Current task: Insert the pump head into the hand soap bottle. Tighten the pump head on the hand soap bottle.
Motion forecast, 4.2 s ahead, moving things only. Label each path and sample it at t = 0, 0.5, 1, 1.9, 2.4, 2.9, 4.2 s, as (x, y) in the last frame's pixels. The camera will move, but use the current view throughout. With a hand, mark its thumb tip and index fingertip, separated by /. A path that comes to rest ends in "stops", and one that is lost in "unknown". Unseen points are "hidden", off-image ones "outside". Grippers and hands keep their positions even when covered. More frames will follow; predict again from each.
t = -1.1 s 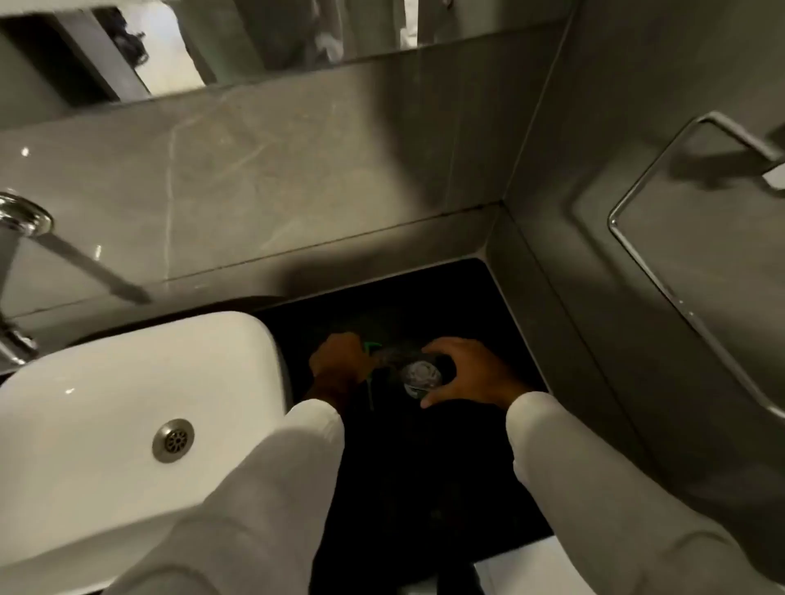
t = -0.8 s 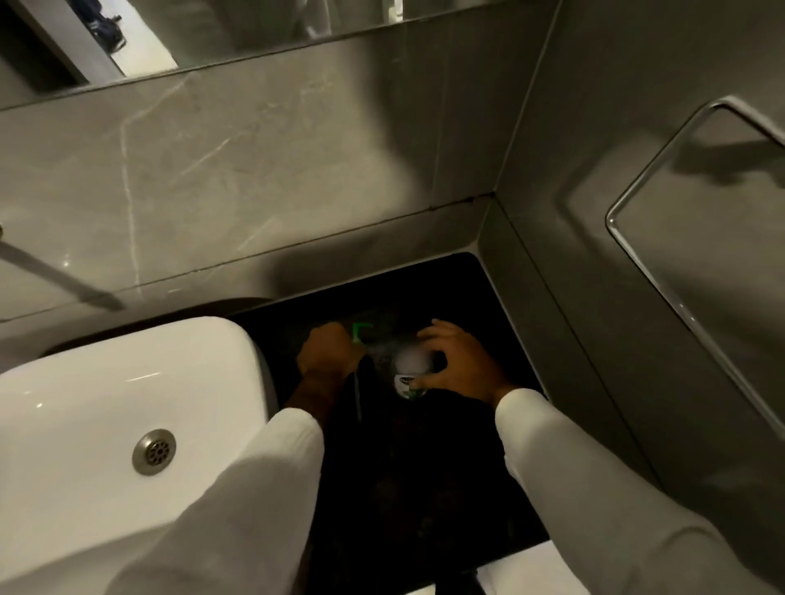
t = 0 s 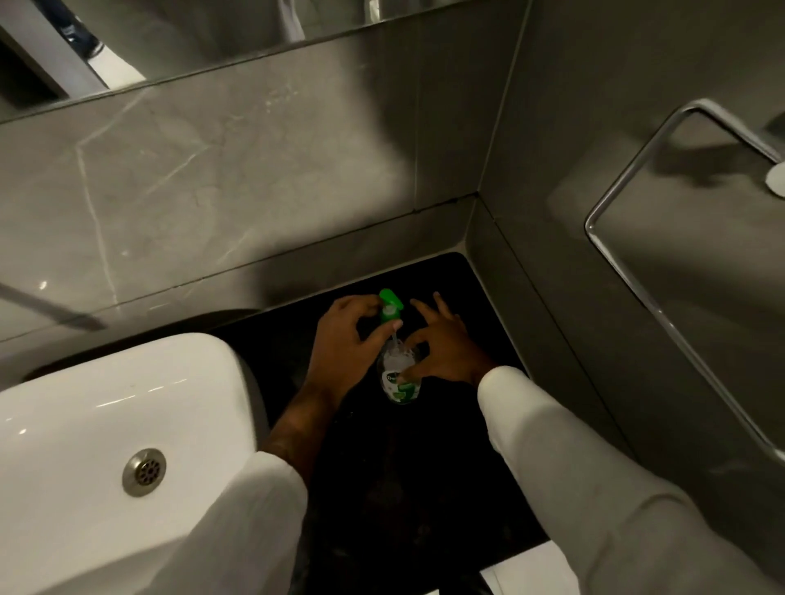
green pump head: (390, 307) (396, 338) (397, 341) (408, 341) (397, 345) (401, 346) (398, 367)
left hand: (395, 323)/(385, 307) (399, 354)/(396, 321) (414, 353)/(398, 332) (411, 351)/(399, 344) (414, 358)/(398, 346) (410, 365)/(405, 354) (412, 347)/(393, 356)
right hand: (401, 377)/(403, 357) (402, 376)/(411, 345) (403, 377)/(407, 359) (406, 382)/(411, 358) (404, 381)/(408, 362) (407, 384)/(411, 363) (401, 394)/(403, 365)

